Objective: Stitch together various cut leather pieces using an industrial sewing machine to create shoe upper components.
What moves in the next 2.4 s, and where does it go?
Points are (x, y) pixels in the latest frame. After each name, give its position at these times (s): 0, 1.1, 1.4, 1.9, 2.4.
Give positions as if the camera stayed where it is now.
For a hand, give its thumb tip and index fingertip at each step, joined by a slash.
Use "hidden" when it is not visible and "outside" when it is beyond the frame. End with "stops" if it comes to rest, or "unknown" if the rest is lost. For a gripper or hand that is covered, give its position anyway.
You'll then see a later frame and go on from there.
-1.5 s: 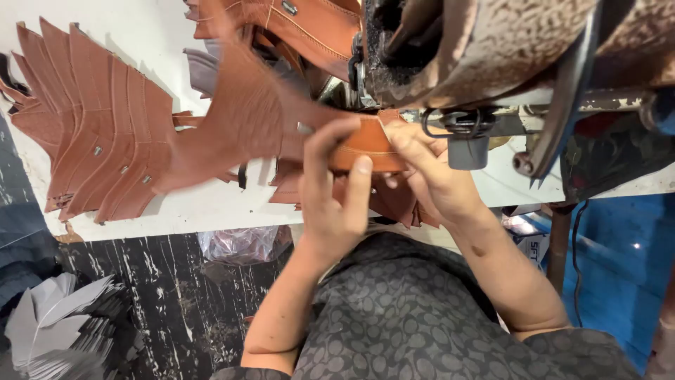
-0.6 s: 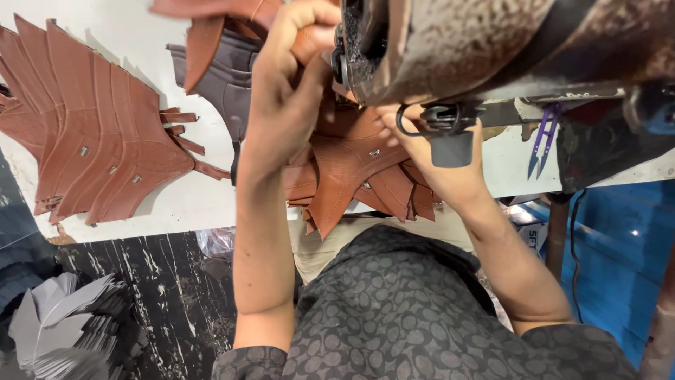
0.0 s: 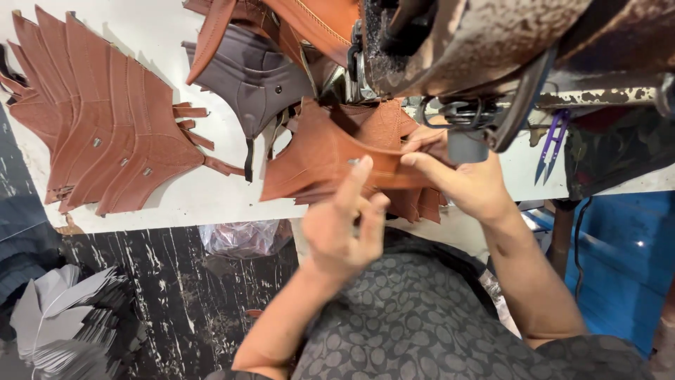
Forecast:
tan leather sandal upper: (332, 156) (254, 24) (284, 30) hidden hidden
tan leather sandal upper: hidden (363, 147) (368, 145) (311, 191) (247, 52)
left hand: (368, 189)/(356, 155) (332, 52)/(336, 30) (333, 50)/(324, 24) (389, 215)/(376, 191) (336, 108)/(327, 71)
right hand: (413, 159)/(412, 154) (388, 121)/(382, 110) (384, 195)/(408, 145) (405, 194)/(400, 188) (372, 116)/(360, 112)

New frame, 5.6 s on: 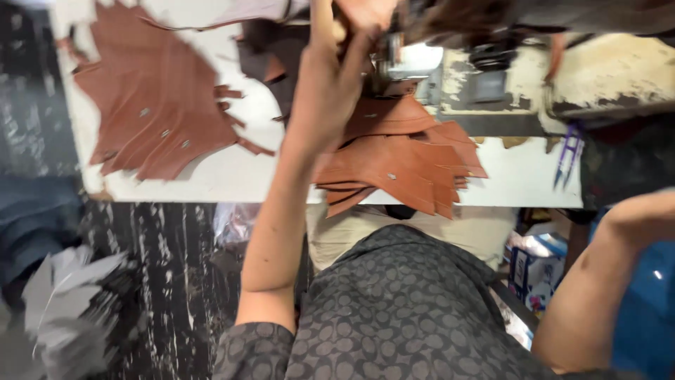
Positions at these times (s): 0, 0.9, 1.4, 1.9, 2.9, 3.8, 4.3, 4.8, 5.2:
tan leather sandal upper: (364, 13) outside stops
stack of tan leather uppers: (390, 164) (353, 158) (386, 152) (395, 149) (392, 174) (379, 197) (397, 143) (365, 166) (365, 166)
tan leather sandal upper: hidden hidden hidden hidden hidden hidden hidden (353, 119) (274, 116)
left hand: (369, 31)/(364, 17) (354, 151)/(306, 102) (397, 180)/(352, 127) (389, 152)/(380, 108) (406, 178)/(398, 122) (378, 172)/(388, 151) (373, 189)/(348, 137) (374, 212)/(362, 189) (321, 154)/(311, 120)
right hand: (670, 178)/(669, 152) (420, 170)/(436, 107) (453, 144)/(462, 86) (438, 166)/(444, 99) unknown

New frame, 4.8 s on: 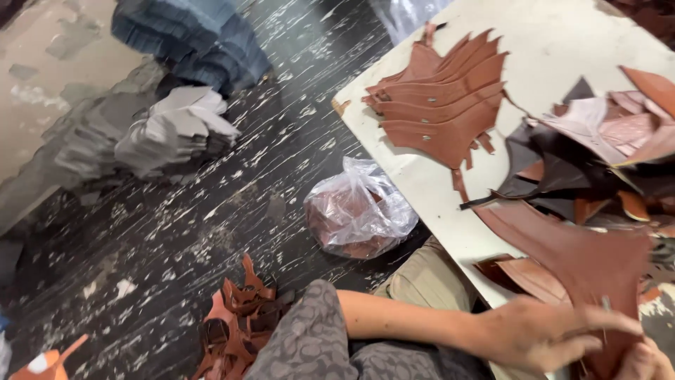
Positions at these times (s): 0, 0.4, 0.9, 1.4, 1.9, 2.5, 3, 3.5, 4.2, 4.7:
tan leather sandal upper: (591, 264) (562, 204) (625, 208) (619, 211) (630, 214) (674, 214) (568, 178) hidden hidden hidden
tan leather sandal upper: hidden hidden hidden hidden hidden hidden (571, 305) (578, 304) (626, 190) (642, 184)
bunch of brown and mauve leather uppers: (591, 148) (591, 148) (591, 148) (591, 148) (591, 148) (591, 148) (582, 123) outside stops
left hand: (593, 354)/(609, 331) (583, 269)/(604, 242) (627, 245)/(647, 230) (616, 248)/(635, 236) (630, 247)/(649, 233) outside (533, 197)/(560, 188) (546, 244)/(571, 231) (622, 253)/(640, 234) (631, 237)/(646, 230)
right hand: (669, 351)/(656, 340) (591, 291)/(574, 288) (631, 271)/(621, 260) (626, 275)/(619, 264) (624, 274)/(617, 264) (642, 286)/(627, 272) (548, 355)/(595, 346) (599, 362)/(600, 350) (618, 273)/(617, 267) (612, 267)/(604, 263)

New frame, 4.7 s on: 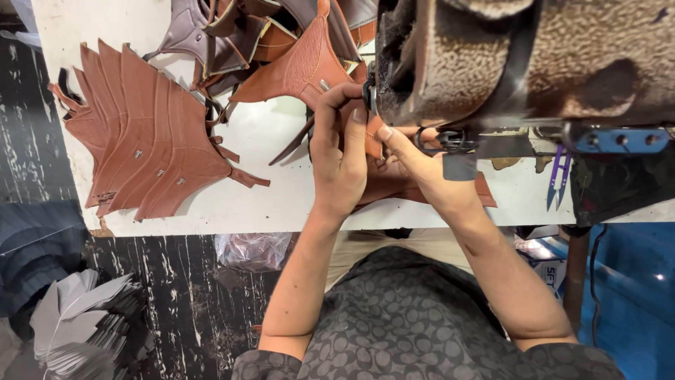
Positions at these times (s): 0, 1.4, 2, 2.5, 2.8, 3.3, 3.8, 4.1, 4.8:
tan leather sandal upper: (311, 69) (325, 46) hidden hidden hidden hidden hidden hidden hidden
tan leather sandal upper: hidden (302, 112) (326, 91) (329, 65) (335, 80) (335, 80) (335, 80) hidden hidden
tan leather sandal upper: hidden hidden hidden (396, 173) (410, 168) (297, 109) (297, 71) (306, 43) (334, 50)
left hand: (360, 112)/(360, 94) (368, 170)/(349, 142) (363, 125)/(360, 108) (359, 77)/(360, 70) (367, 182)/(361, 174) (358, 155)/(347, 121) (360, 123)/(356, 98) (364, 85)/(364, 65) (376, 201)/(372, 179)
right hand: (388, 134)/(385, 133) (398, 153)/(391, 154) (390, 142)/(388, 143) (425, 179)/(432, 167) (439, 202)/(466, 180) (396, 155)/(388, 151) (393, 139)/(389, 131) (403, 145)/(395, 134) (436, 200)/(456, 156)

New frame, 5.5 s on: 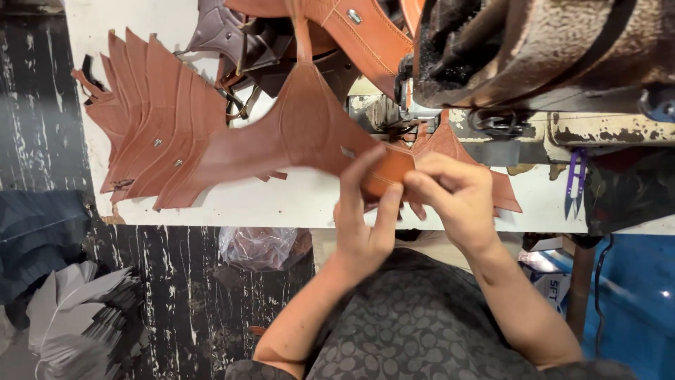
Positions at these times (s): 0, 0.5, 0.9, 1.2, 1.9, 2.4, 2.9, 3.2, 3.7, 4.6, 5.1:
tan leather sandal upper: (311, 129) (343, 88) (345, 49) (352, 36) (380, 36) (380, 36) hidden hidden hidden hidden hidden
tan leather sandal upper: hidden hidden hidden (424, 166) (315, 108) (319, 74) (329, 36) (348, 27) (358, 38) (358, 38) hidden
tan leather sandal upper: hidden hidden hidden hidden hidden hidden hidden (410, 169) (411, 178) (346, 84) (379, 31)
left hand: (392, 188)/(378, 151) (388, 132)/(383, 103) (384, 79)/(387, 62) (387, 62)/(386, 32) (386, 160)/(371, 124) (388, 130)/(385, 102) (391, 94)/(392, 69) (388, 57)/(390, 40) (406, 226)/(400, 197) (381, 114)/(378, 95) (377, 79)/(386, 90)
right hand: (412, 179)/(406, 182) (414, 136)/(406, 132) (426, 130)/(416, 126) (461, 192)/(492, 155) (418, 152)/(412, 152) (416, 137)/(410, 131) (412, 134)/(410, 117) (437, 155)/(437, 140) (438, 214)/(444, 197) (407, 134)/(408, 126) (443, 160)/(443, 140)

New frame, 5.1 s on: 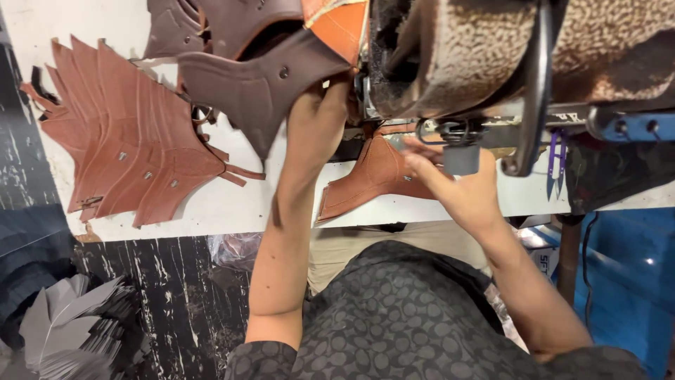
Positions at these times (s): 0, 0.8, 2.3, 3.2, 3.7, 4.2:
tan leather sandal upper: (382, 171) (278, 121) (340, 61) (332, 70) stops
tan leather sandal upper: hidden hidden (379, 185) (379, 186) (255, 135) (280, 102)
left hand: (340, 80)/(351, 90) (355, 164)/(343, 133) (349, 69)/(354, 50) (320, 151)/(308, 128) (351, 174)/(333, 138) (342, 137)/(343, 110)
right hand: (413, 158)/(412, 138) (385, 154)/(376, 150) (446, 119)/(451, 111) (414, 208)/(424, 177) (392, 162)/(382, 160) (377, 148)/(369, 144)

